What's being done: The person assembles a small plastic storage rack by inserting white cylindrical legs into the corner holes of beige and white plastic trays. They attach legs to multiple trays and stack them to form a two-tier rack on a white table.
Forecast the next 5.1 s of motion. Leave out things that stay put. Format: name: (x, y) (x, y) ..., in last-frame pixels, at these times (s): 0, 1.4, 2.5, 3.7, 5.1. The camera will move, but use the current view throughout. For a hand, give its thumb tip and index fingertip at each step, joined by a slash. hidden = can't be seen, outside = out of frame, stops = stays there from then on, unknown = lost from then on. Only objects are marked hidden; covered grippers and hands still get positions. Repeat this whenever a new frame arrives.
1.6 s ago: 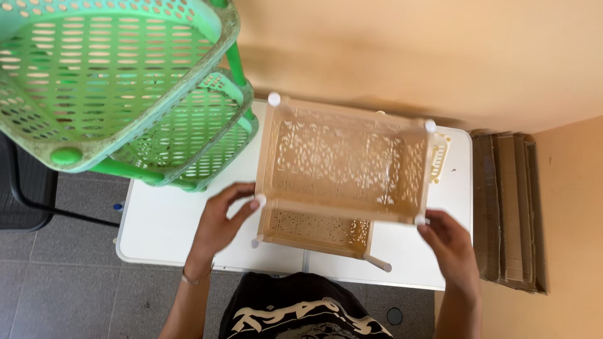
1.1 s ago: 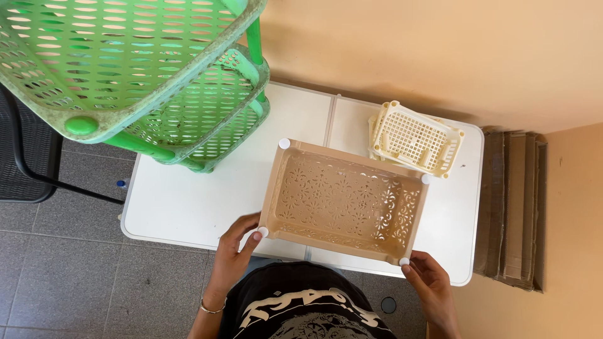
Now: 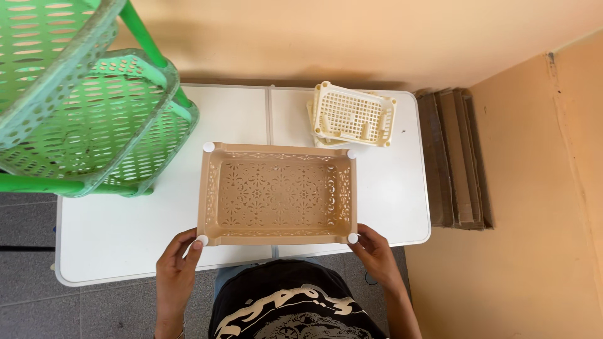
beige plastic tiered rack: (278, 195) (273, 197) (276, 195) (287, 195) (265, 193)
left hand: (199, 241)/(200, 230) (349, 245)/(348, 222) (341, 166)/(347, 155) (219, 143)/(223, 150) (245, 253)/(238, 228)
right hand: (350, 242)/(345, 228) (334, 245)/(332, 230) (340, 167)/(340, 154) (374, 133)/(366, 119) (235, 217)/(235, 212)

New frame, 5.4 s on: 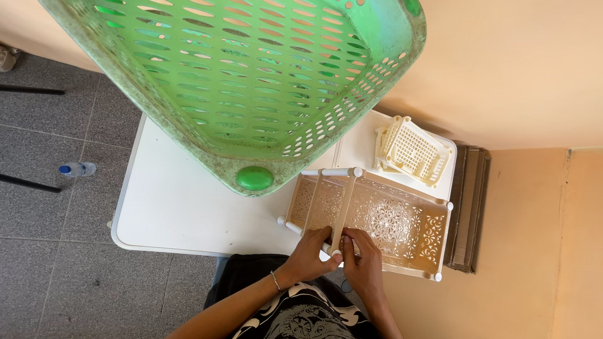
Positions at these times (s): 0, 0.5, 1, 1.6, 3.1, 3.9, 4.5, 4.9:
beige plastic tiered rack: (379, 222) (375, 222) (355, 193) (337, 179) (335, 176) (332, 175) (332, 175) (345, 162)
left hand: (341, 257)/(333, 241) (336, 250)/(329, 209) (321, 216)/(312, 183) (308, 205)/(293, 175) (347, 126)/(340, 115) (437, 289)/(435, 286) (298, 207)/(284, 204) (283, 185)/(266, 174)
right hand: (346, 237)/(341, 230) (387, 243)/(379, 237) (430, 220)/(427, 213) (420, 202)/(418, 193) (418, 172)/(404, 168) (415, 174)/(402, 175) (396, 185)/(384, 184) (364, 199)/(357, 190)

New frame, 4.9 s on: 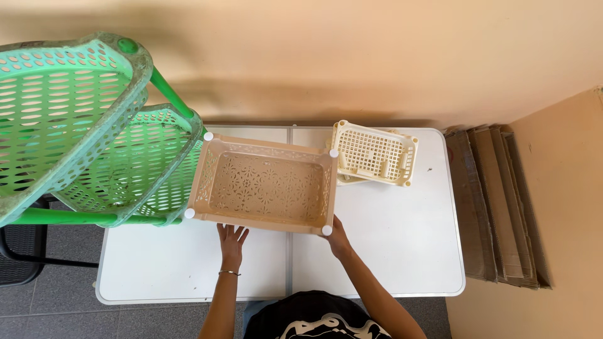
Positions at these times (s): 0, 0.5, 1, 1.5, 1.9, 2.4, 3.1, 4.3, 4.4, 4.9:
beige plastic tiered rack: (264, 185) (278, 142) stops
cream lattice tray: (374, 153) (374, 153) (378, 155) (380, 155) (388, 164) (368, 241) (305, 251) (277, 257) (278, 257) (282, 260)
short cream leg: hidden hidden hidden hidden hidden (357, 220) hidden (325, 221) (326, 222) hidden
left hand: (230, 221)/(221, 214) (245, 198)/(236, 192) (278, 224)/(283, 223) (277, 238)/(283, 238) (276, 242)/(283, 242) (315, 236)/(315, 233) (268, 243)/(271, 238) (233, 245)/(239, 246) (234, 244)/(239, 247) (238, 245)/(242, 246)
right hand: (322, 217)/(320, 210) (339, 176)/(330, 175) (387, 176)/(382, 177) (389, 174)/(385, 173) (402, 188)/(397, 185) (390, 263)/(385, 262) (298, 242)/(306, 225) (330, 223)/(323, 218) (334, 221)/(323, 217) (329, 222)/(328, 212)

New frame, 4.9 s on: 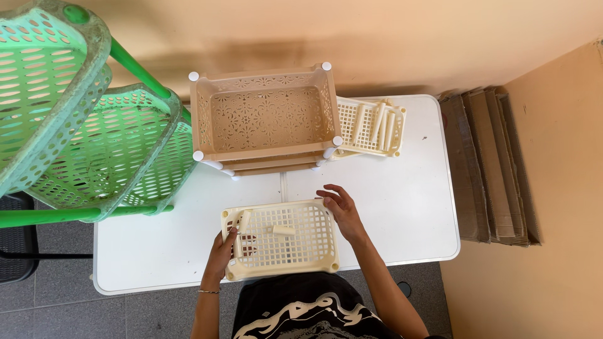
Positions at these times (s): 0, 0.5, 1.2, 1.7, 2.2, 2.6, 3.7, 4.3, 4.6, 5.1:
cream lattice tray: (280, 239) (276, 228) (263, 223) (259, 218) (260, 221) (260, 223) (279, 227) (325, 243) (311, 233) (317, 245)
short cream leg: hidden hidden (314, 209) (316, 225) (321, 224) hidden hidden hidden hidden hidden
short cream leg: (283, 230) (283, 230) (283, 230) (283, 230) (283, 230) (283, 230) (283, 230) (268, 230) (273, 211) (256, 223)
left hand: (234, 228)/(239, 228) (230, 225)/(235, 222) (219, 231)/(225, 228) (217, 230)/(224, 228) (218, 233)/(223, 232) (218, 234)/(224, 232) (231, 229)/(237, 225) (284, 240)/(278, 226) (281, 236)/(275, 216) (283, 246)/(288, 222)
right hand: (326, 199)/(324, 189) (308, 208)/(312, 194) (312, 221)/(311, 196) (319, 220)/(311, 213) (323, 216)/(313, 214) (320, 216)/(310, 215) (317, 222)/(319, 207) (290, 231)/(288, 218) (306, 212)/(297, 204) (296, 222)/(282, 215)

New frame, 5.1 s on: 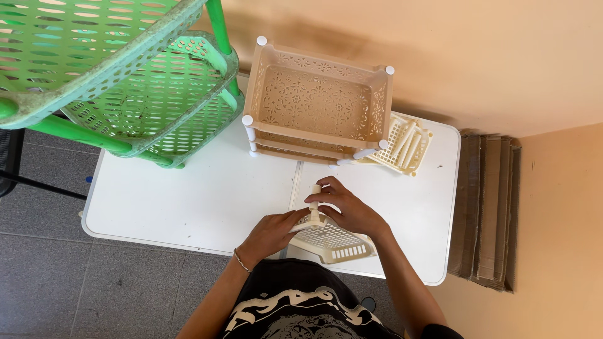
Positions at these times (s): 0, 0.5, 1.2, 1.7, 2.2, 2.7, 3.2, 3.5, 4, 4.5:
cream lattice tray: (330, 239) (334, 246) (327, 247) (347, 232) (343, 203) (321, 172) (349, 187) (354, 189) (346, 218) (340, 223)
short cream leg: hidden hidden hidden (397, 204) (373, 149) (349, 92) (377, 111) (386, 141) (400, 184) hidden
short cream leg: hidden hidden hidden hidden hidden (389, 160) (432, 184) hidden hidden hidden
short cream leg: (315, 200) (321, 205) (322, 205) (300, 189) hidden hidden hidden hidden (312, 183) hidden
short cream leg: hidden hidden hidden hidden (307, 286) (318, 251) hidden hidden hidden hidden
left hand: (296, 232)/(307, 210) (305, 236)/(312, 215) (306, 233)/(310, 212) (300, 214)/(297, 202) (279, 206)/(288, 198) (291, 207)/(301, 204) (290, 211)/(295, 204) (293, 210)/(298, 203) (300, 206)/(302, 201) (315, 199)/(312, 196)
right hand: (319, 212)/(307, 202) (325, 217)/(314, 209) (307, 232)/(307, 192) (298, 243)/(302, 227) (311, 290)/(304, 279) (315, 254)/(309, 244) (300, 260)/(313, 234) (304, 255)/(317, 233) (318, 273)/(323, 253) (392, 222)/(393, 219)

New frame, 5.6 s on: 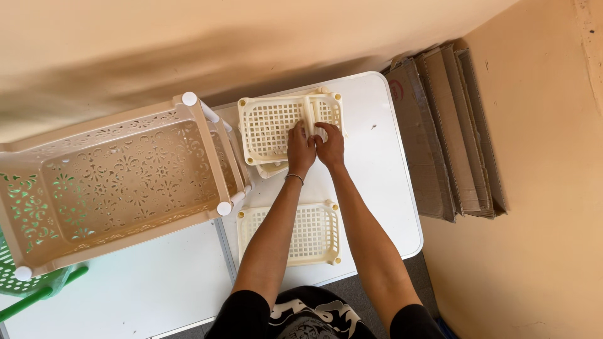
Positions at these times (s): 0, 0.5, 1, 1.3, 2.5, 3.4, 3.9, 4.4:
cream lattice tray: (297, 234) (297, 234) (297, 234) (297, 234) (289, 238) (287, 236) (289, 238) (283, 238)
long cream rod: (320, 132) (315, 139) (338, 214) (361, 216) (337, 219) (338, 209) stops
bunch of long cream rods: (308, 115) (298, 125) (292, 226) (237, 264) (223, 262) (220, 262) (219, 264) (201, 277)
left hand: (312, 135)/(300, 119) (311, 131)/(306, 131) (303, 224)/(298, 211) (257, 255)/(245, 245) (241, 252)/(233, 248) (241, 251)/(233, 249) (241, 253)/(233, 250) (230, 259)/(223, 254)
right hand: (317, 137)/(317, 125) (308, 147)/(309, 129) (333, 217)/(340, 202) (354, 217)/(370, 200) (327, 215)/(335, 218) (328, 208)/(335, 206) (328, 210)/(332, 204) (315, 228)/(320, 217)

